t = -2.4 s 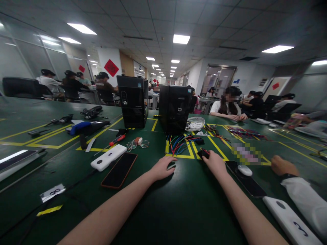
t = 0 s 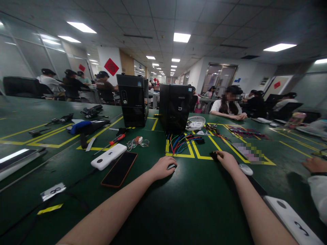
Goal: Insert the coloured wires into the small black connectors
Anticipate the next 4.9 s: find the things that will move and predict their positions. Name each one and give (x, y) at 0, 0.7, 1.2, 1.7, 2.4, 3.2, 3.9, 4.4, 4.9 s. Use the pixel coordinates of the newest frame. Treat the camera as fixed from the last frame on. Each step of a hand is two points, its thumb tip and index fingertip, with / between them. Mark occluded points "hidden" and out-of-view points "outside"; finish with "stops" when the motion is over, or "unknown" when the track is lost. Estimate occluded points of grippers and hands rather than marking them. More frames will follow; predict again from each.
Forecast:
right hand: (218, 155)/(215, 152) (217, 156)/(213, 153) (222, 154)/(221, 152) (220, 154)/(218, 152) (220, 154)/(218, 151) (220, 154)/(218, 152) (222, 156)/(219, 155) (222, 156)/(219, 155) (215, 157)/(212, 159)

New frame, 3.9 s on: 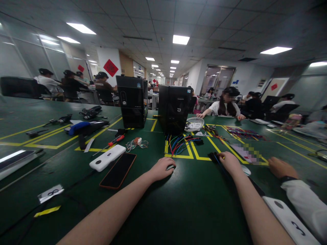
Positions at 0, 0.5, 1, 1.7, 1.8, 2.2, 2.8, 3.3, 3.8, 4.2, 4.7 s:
small black connector block: (214, 157) (213, 156) (207, 157) (171, 169) (171, 169) (172, 172) (171, 172) (171, 172) (171, 171) (172, 168) (171, 165)
bunch of coloured wires: hidden hidden hidden (178, 177) (178, 177) (187, 183) (187, 185) (187, 184) (191, 175) (194, 168) (195, 169)
left hand: (174, 169)/(177, 167) (174, 169)/(177, 167) (174, 169)/(177, 167) (169, 159)/(172, 160) (169, 160)/(172, 161) (170, 160)/(173, 162) (170, 159)/(172, 164) (171, 160)/(172, 165) (171, 161)/(173, 162) (170, 161)/(174, 161) (175, 171)/(175, 163)
right hand: (220, 157)/(217, 156) (220, 157)/(218, 156) (213, 158)/(210, 160) (176, 171)/(172, 169) (179, 167)/(174, 165) (181, 169)/(179, 170) (181, 168)/(180, 170) (180, 169)/(179, 171) (173, 177)/(167, 164) (179, 170)/(171, 161) (176, 169)/(172, 165)

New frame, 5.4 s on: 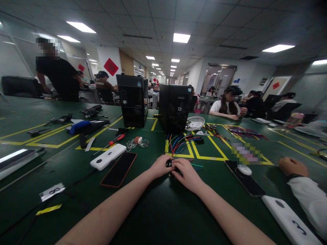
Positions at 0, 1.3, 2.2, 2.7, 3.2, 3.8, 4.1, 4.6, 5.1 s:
small black connector block: (170, 163) (174, 166) (172, 163) (173, 163) (173, 163) (176, 167) (182, 166) (217, 153) (216, 155)
bunch of coloured wires: (194, 166) (174, 178) (174, 178) (172, 179) (172, 179) (179, 170) (182, 169) hidden hidden
left hand: (175, 168)/(174, 162) (177, 171)/(179, 163) (175, 168)/(175, 161) (175, 167)/(174, 162) (175, 167)/(175, 161) (178, 174)/(179, 164) (176, 170)/(180, 159) (176, 170)/(179, 164) (176, 170)/(179, 165)
right hand: (176, 170)/(172, 166) (180, 165)/(176, 162) (177, 169)/(174, 169) (179, 179)/(175, 177) (179, 178)/(174, 176) (179, 172)/(178, 166) (185, 167)/(186, 163) (215, 155)/(221, 157) (221, 152)/(224, 152)

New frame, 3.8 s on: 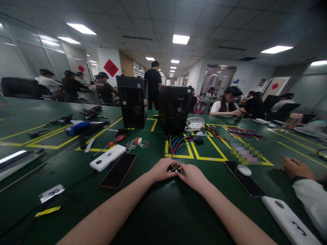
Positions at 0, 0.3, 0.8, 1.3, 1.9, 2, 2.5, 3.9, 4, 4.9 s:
small black connector block: (176, 168) (182, 166) (216, 154) (216, 156) stops
bunch of coloured wires: (179, 171) (182, 170) hidden hidden hidden hidden hidden (220, 159) hidden hidden
right hand: (178, 173)/(177, 167) (184, 168)/(186, 164) (214, 155)/(220, 158) (221, 152)/(224, 153) (219, 151)/(220, 153) (220, 152)/(221, 153) (219, 152)/(220, 153) (222, 153)/(221, 154) (218, 154)/(218, 155) (221, 157)/(220, 155)

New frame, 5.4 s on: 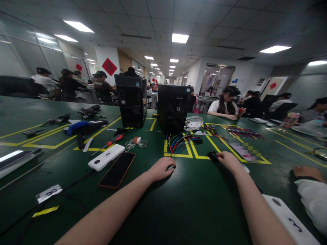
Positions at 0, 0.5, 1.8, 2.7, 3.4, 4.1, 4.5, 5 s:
small black connector block: (213, 156) (213, 155) (170, 165) stops
bunch of coloured wires: hidden (219, 162) (195, 172) hidden (195, 168) (182, 172) (176, 177) (176, 177)
left hand: (174, 170)/(177, 167) (174, 169)/(177, 167) (169, 157)/(170, 160) (169, 157)/(172, 159) (174, 170)/(175, 162) (173, 167)/(174, 161) stops
right hand: (218, 157)/(216, 157) (219, 152)/(217, 151) (174, 167)/(173, 161) (173, 169)/(169, 160) (175, 167)/(172, 167) (174, 168)/(172, 166) (179, 164)/(178, 164) (178, 165)/(176, 166)

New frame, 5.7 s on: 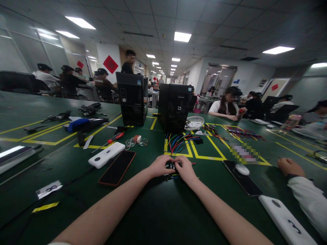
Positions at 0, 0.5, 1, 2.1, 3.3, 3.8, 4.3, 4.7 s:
small black connector block: (171, 165) (171, 165) (170, 165) (173, 164) (192, 155) (212, 155) stops
bunch of coloured wires: (177, 176) (177, 176) (170, 177) (170, 181) hidden hidden hidden hidden
left hand: (175, 171)/(175, 163) (175, 172)/(174, 164) (173, 170)/(175, 163) (173, 169)/(175, 162) (174, 168)/(175, 151) (173, 166)/(176, 154) (174, 167)/(176, 161) (174, 167)/(176, 164)
right hand: (177, 163)/(174, 163) (177, 162)/(175, 162) (175, 171)/(172, 172) (175, 178)/(170, 177) (192, 159)/(196, 155) (213, 155)/(218, 157) (216, 153)/(217, 153) (214, 155)/(211, 151)

